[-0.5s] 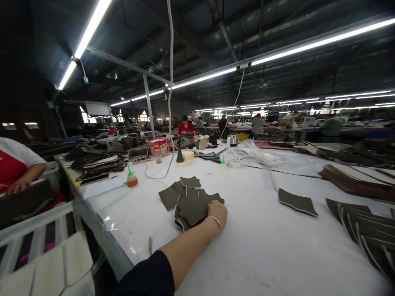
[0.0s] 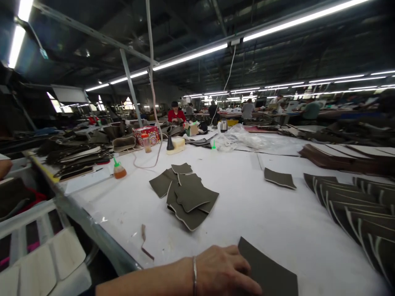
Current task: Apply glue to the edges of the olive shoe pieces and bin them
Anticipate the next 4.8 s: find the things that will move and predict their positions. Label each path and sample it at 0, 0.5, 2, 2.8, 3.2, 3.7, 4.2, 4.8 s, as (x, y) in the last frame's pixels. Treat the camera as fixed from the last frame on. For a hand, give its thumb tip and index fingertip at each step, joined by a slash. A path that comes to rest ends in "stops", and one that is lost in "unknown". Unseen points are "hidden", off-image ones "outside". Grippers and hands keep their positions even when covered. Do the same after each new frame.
olive shoe piece: (267, 271) (229, 267) (230, 260) (227, 262) stops
left hand: (237, 281)/(254, 281) (252, 291)/(249, 266) (245, 267)/(255, 269) (253, 278)/(260, 268) (250, 282)/(258, 269) (250, 280)/(258, 266) stops

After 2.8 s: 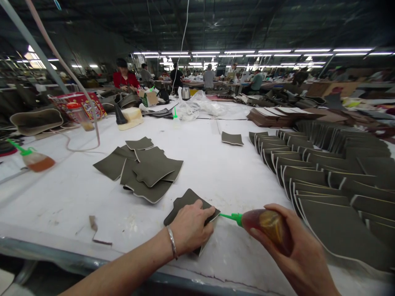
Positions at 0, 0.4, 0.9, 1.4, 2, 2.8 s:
glue bottle with green nozzle: (265, 229) (265, 232) (265, 231) (262, 247) (266, 237) (269, 231)
right hand: (257, 225)/(265, 209) (257, 224)/(264, 210) (258, 231)/(262, 216) (256, 245)/(258, 226) (257, 237)/(263, 221) (263, 229)/(271, 214)

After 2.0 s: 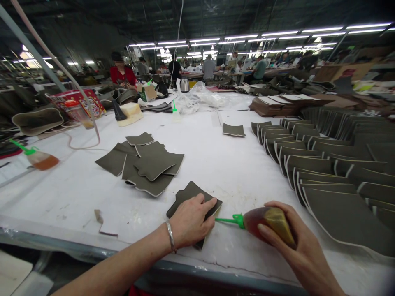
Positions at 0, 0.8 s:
right hand: (259, 225)/(265, 210) (265, 218)/(273, 204)

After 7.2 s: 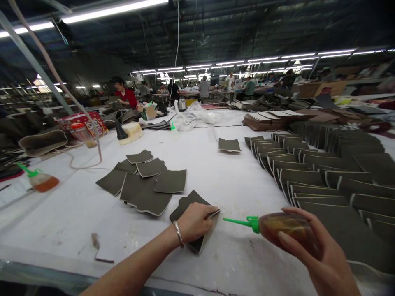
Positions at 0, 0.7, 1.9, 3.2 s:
glue bottle with green nozzle: (285, 233) (259, 223) (262, 220) (262, 232)
right hand: (281, 231)/(284, 212) (248, 223)/(256, 206) (254, 217)/(260, 206) (255, 228)/(259, 214)

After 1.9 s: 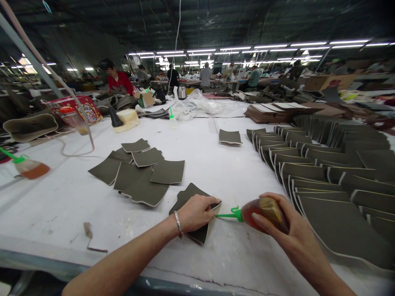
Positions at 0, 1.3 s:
glue bottle with green nozzle: (264, 215) (262, 226)
left hand: (210, 212)/(222, 203) (208, 212)/(215, 208)
right hand: (255, 212)/(261, 200) (255, 223)/(259, 208)

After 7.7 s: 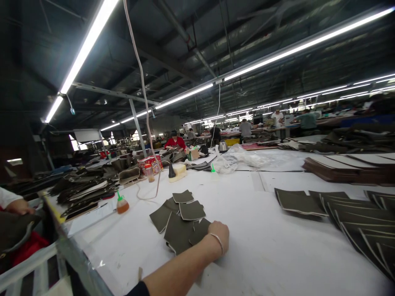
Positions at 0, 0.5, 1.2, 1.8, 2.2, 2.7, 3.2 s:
olive shoe piece: (204, 234) outside outside stops
left hand: (225, 243)/(225, 237) outside outside outside outside outside outside

